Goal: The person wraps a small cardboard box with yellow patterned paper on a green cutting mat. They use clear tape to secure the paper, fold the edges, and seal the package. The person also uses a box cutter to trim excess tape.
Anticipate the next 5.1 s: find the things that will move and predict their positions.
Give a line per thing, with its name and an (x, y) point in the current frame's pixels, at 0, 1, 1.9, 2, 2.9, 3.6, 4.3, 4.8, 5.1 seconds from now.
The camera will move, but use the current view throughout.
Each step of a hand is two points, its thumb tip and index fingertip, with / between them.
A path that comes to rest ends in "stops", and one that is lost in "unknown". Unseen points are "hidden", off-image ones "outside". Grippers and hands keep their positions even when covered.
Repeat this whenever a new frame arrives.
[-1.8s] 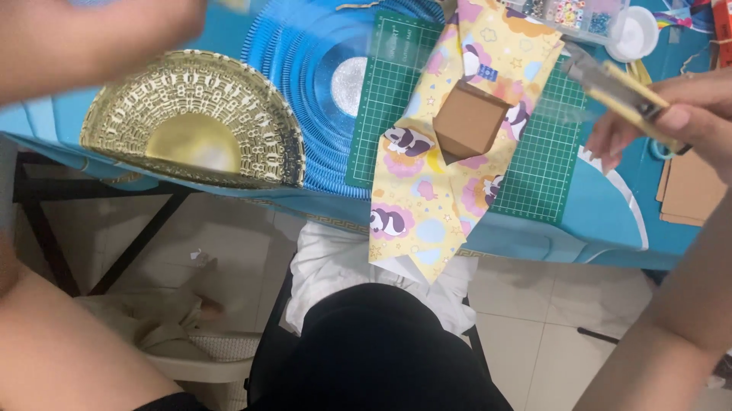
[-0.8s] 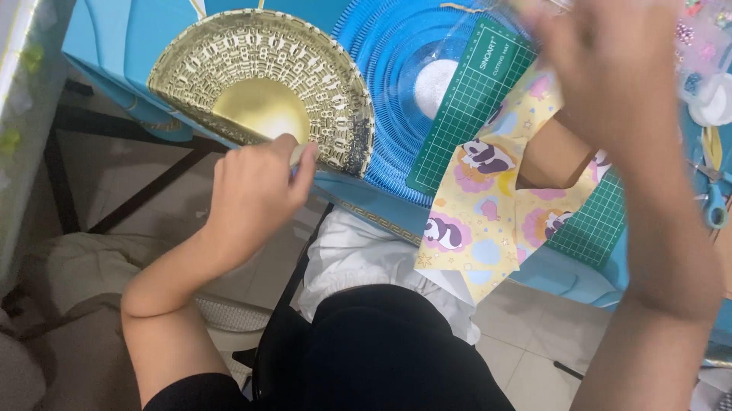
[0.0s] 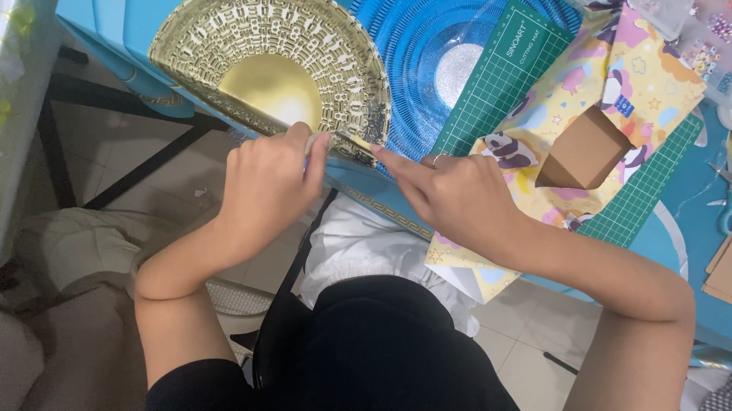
roll of clear tape: (312, 148) (315, 146) (301, 142) (302, 144) (423, 181) outside (671, 189) outside outside
yellow box cutter: (357, 144) (366, 158) (411, 68) (369, 91) (484, 73) outside outside outside outside
left hand: (324, 139)/(296, 161) (324, 139)/(294, 161) (302, 134)/(280, 158) (300, 136)/(281, 158) (349, 170)/(334, 186) outside (630, 200)/(616, 219) (435, 181)/(472, 169) (453, 194)/(509, 170)
right hand: (397, 173)/(376, 150) (402, 189)/(376, 166) (416, 117)/(435, 127) (395, 119)/(384, 103) (432, 177)/(469, 146) outside outside (546, 238)/(550, 227) (541, 203)/(528, 200)

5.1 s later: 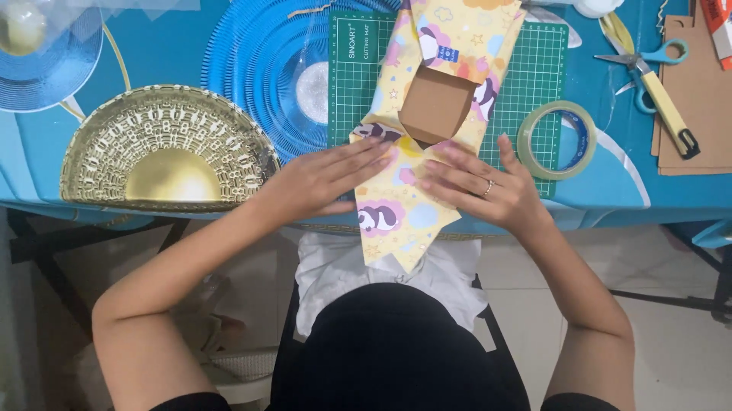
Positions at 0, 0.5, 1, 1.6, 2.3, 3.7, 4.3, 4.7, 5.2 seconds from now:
cardboard box in yellow panda wrapping paper: (435, 123) (435, 123) (437, 123) (443, 87) (447, 82) (444, 74) (479, 19) (451, 44) (458, 38)
left hand: (365, 202)/(391, 165) (382, 202)/(397, 147) (389, 191)/(405, 144) (384, 134)/(393, 120) (391, 107)/(387, 111) (407, 90)/(432, 49) (450, 98)/(423, 46) (416, 101)/(405, 79) (353, 117)/(342, 116)
right hand: (438, 179)/(425, 181) (438, 183)/(420, 193) (440, 194)/(431, 189) (460, 156)/(464, 142) (496, 106)/(482, 121) (479, 89)/(468, 46) (339, 56)/(348, 76) (293, 131)/(278, 124) (288, 110)/(299, 120)

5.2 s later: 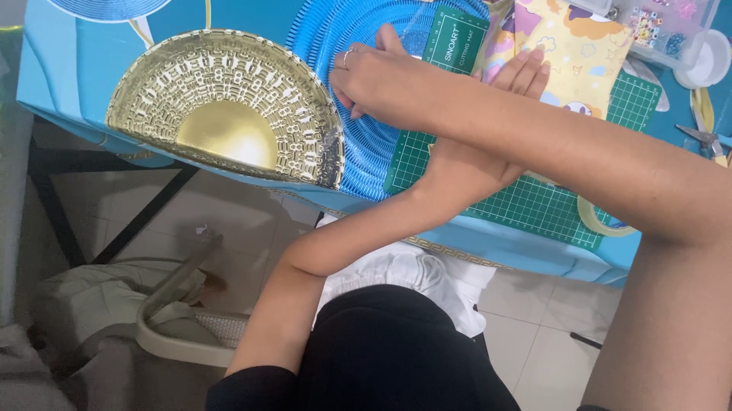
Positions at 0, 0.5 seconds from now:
left hand: (416, 119)/(406, 116) (504, 118)/(485, 135)

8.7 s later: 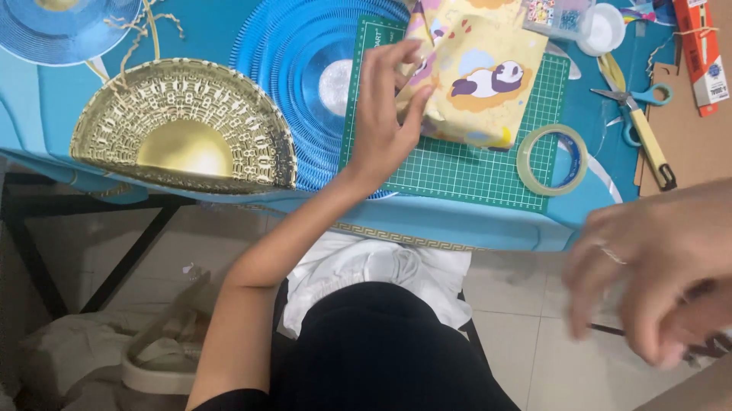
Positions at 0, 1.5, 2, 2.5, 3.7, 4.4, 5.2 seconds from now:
cardboard box in yellow panda wrapping paper: (475, 74) (464, 65) (465, 66) (460, 68) (449, 72) (456, 69) (459, 67)
strip of clear tape: hidden hidden hidden (611, 76) (586, 75) (475, 78) (461, 90)
left hand: (427, 83)/(417, 42) (422, 127)/(454, 91) (419, 97)/(423, 104) (430, 74)/(442, 68) (419, 49)/(418, 58) (418, 39)/(417, 51) (297, 6)/(292, 39)

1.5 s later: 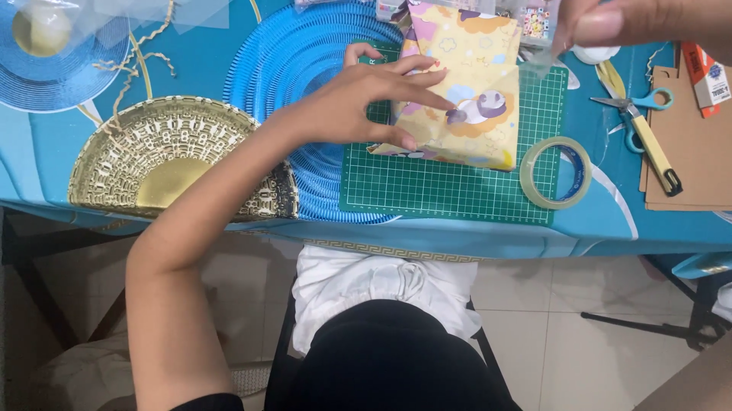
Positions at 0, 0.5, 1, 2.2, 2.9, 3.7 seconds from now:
cardboard box in yellow panda wrapping paper: (457, 89) (459, 88) (454, 91) (443, 94) (450, 92) (452, 88)
strip of clear tape: hidden hidden (607, 86) (581, 86) (469, 102) (456, 110)
left hand: (418, 152)/(449, 114) (413, 122)/(418, 128) (424, 99)/(435, 92) (410, 74)/(410, 81) (410, 64)/(409, 75) (284, 42)/(281, 74)

